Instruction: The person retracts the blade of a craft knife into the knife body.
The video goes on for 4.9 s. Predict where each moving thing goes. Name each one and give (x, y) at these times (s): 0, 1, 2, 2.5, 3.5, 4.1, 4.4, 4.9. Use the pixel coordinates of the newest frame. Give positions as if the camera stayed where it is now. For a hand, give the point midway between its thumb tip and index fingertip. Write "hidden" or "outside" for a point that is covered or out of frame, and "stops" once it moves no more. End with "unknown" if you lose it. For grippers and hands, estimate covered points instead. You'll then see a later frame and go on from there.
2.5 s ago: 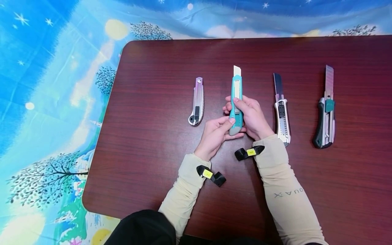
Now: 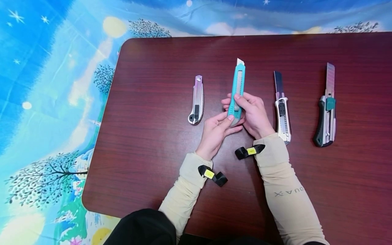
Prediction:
teal plastic craft knife: (237, 95) (234, 93) (235, 93) (238, 91) (232, 99) (232, 101) stops

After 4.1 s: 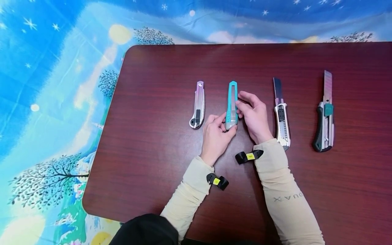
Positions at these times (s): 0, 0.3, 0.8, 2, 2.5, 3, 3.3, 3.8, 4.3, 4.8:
silver craft knife with black track and slider: (281, 119) (281, 119) (281, 119) (281, 119) (275, 121) (272, 111) (273, 110) (270, 110) (272, 109) (274, 109)
left hand: (234, 119) (234, 120) (234, 122) (276, 140) (283, 141) (278, 132) (278, 131) (276, 129) (275, 131) (278, 134)
right hand: (240, 96) (241, 97) (241, 99) (297, 114) (290, 113) (283, 102) (282, 99) (272, 100) (273, 98) (275, 97)

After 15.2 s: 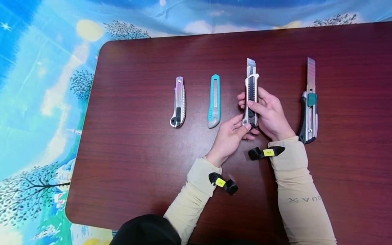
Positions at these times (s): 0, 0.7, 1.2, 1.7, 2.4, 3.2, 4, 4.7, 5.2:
left hand: (254, 118) (249, 113) (249, 114) (249, 114) (248, 113) (247, 112) (251, 116) (252, 120) (253, 121)
right hand: (248, 95) (243, 98) (244, 99) (243, 101) (243, 102) (242, 103) (259, 88) (257, 88) (255, 93)

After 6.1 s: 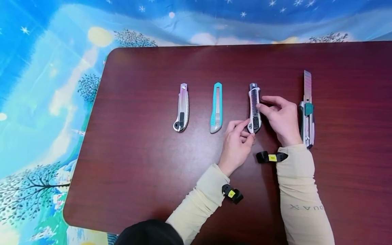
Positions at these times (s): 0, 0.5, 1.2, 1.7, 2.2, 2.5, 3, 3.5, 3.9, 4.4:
black and silver craft knife with green slider: (307, 115) (307, 115) (308, 116) (311, 103) (285, 107) (291, 116) (285, 117) (282, 117) stops
left hand: (255, 126) (257, 128) (256, 126) (264, 131) (276, 144) (282, 151) (284, 152) (282, 153) stops
right hand: (262, 101) (318, 103) (310, 116) (304, 105) (283, 104) (292, 107) (283, 109) (279, 109) (276, 109) (275, 109)

